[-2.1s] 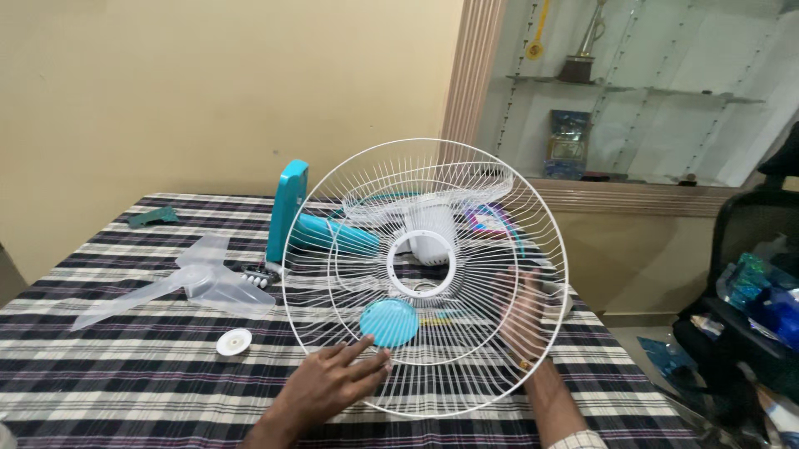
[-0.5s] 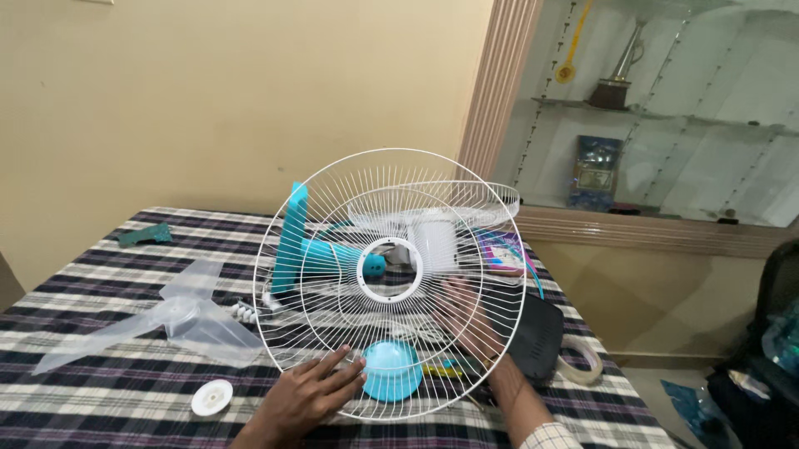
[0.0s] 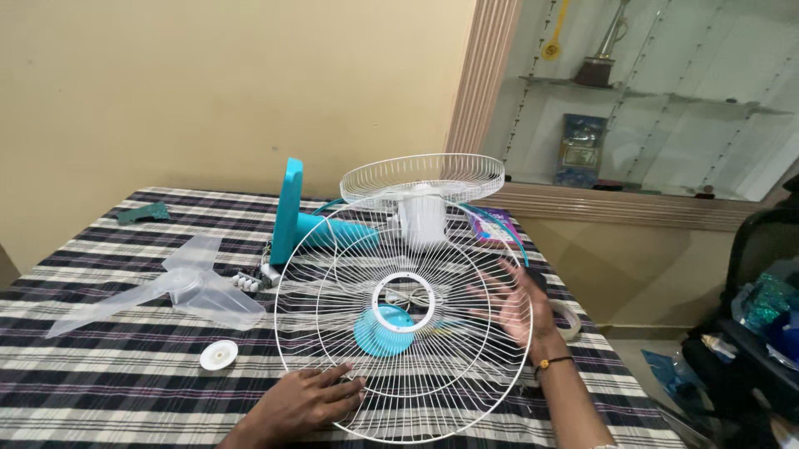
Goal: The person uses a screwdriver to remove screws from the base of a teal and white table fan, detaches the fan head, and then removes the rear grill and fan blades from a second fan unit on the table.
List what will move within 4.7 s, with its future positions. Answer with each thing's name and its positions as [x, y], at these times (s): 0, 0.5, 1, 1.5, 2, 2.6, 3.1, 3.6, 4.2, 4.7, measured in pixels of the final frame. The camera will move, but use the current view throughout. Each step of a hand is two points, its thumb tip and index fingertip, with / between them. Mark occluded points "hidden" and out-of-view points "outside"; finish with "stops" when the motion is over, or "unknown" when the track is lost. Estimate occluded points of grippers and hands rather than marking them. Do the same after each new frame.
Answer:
white wire fan grill with center ring: [403, 303] [387, 326] [386, 332] [391, 337] [390, 334] [386, 335] [381, 336] [377, 339] stops
left hand: [341, 414]/[357, 401] [294, 432]/[304, 367] [377, 325]/[384, 322] [390, 351]/[388, 339] [386, 353]/[386, 335] [381, 358]/[380, 338] [372, 359]/[379, 341] [367, 359]/[382, 345] [356, 364]/[366, 364] [365, 370]/[364, 367]
right hand: [527, 269]/[499, 259] [495, 304]/[487, 293] [489, 320]/[484, 307] [496, 315]/[487, 307] [495, 299]/[512, 274] [420, 347]/[421, 316] [477, 310]/[479, 286] [482, 315]/[479, 285] [483, 316]/[479, 286] [480, 306]/[474, 297]

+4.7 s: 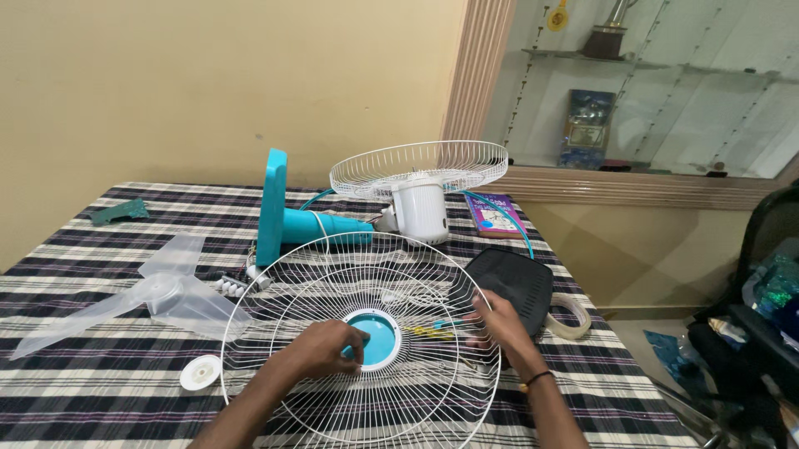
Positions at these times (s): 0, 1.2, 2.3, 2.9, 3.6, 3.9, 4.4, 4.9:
yellow screwdriver: [431, 333] [469, 324] [467, 306] [472, 306] [470, 308] stops
right hand: [480, 302]/[474, 292] [488, 329]/[490, 324] [486, 301]/[481, 302] stops

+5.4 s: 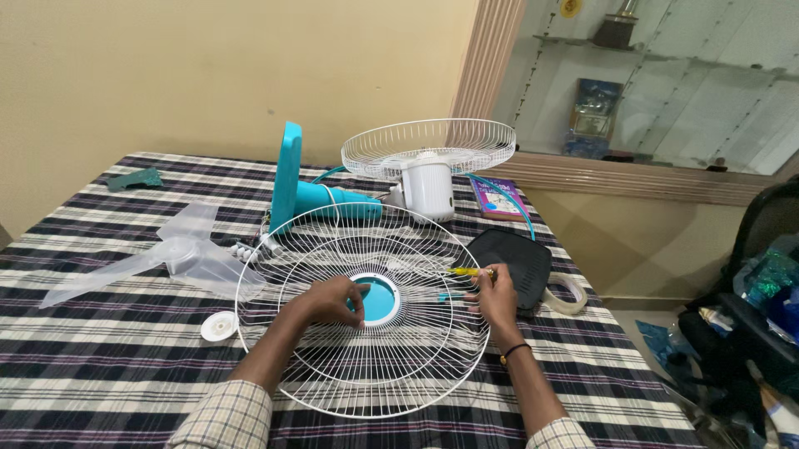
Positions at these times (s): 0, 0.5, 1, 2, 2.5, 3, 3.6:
yellow screwdriver: [464, 272] [463, 271] [465, 273] [468, 277] [466, 281] [471, 281] [472, 288]
left hand: [355, 330]/[356, 322] [353, 332]/[354, 325] [356, 331]/[360, 300] [339, 337]/[350, 327] [341, 335]/[350, 327] [340, 334]/[352, 327] [352, 328]/[358, 322]
right hand: [482, 271]/[482, 272] [480, 272]/[481, 273] [486, 276]/[484, 279] [487, 279]/[484, 282] [486, 284]/[485, 289] [489, 283]/[487, 288] [491, 293]/[489, 297]

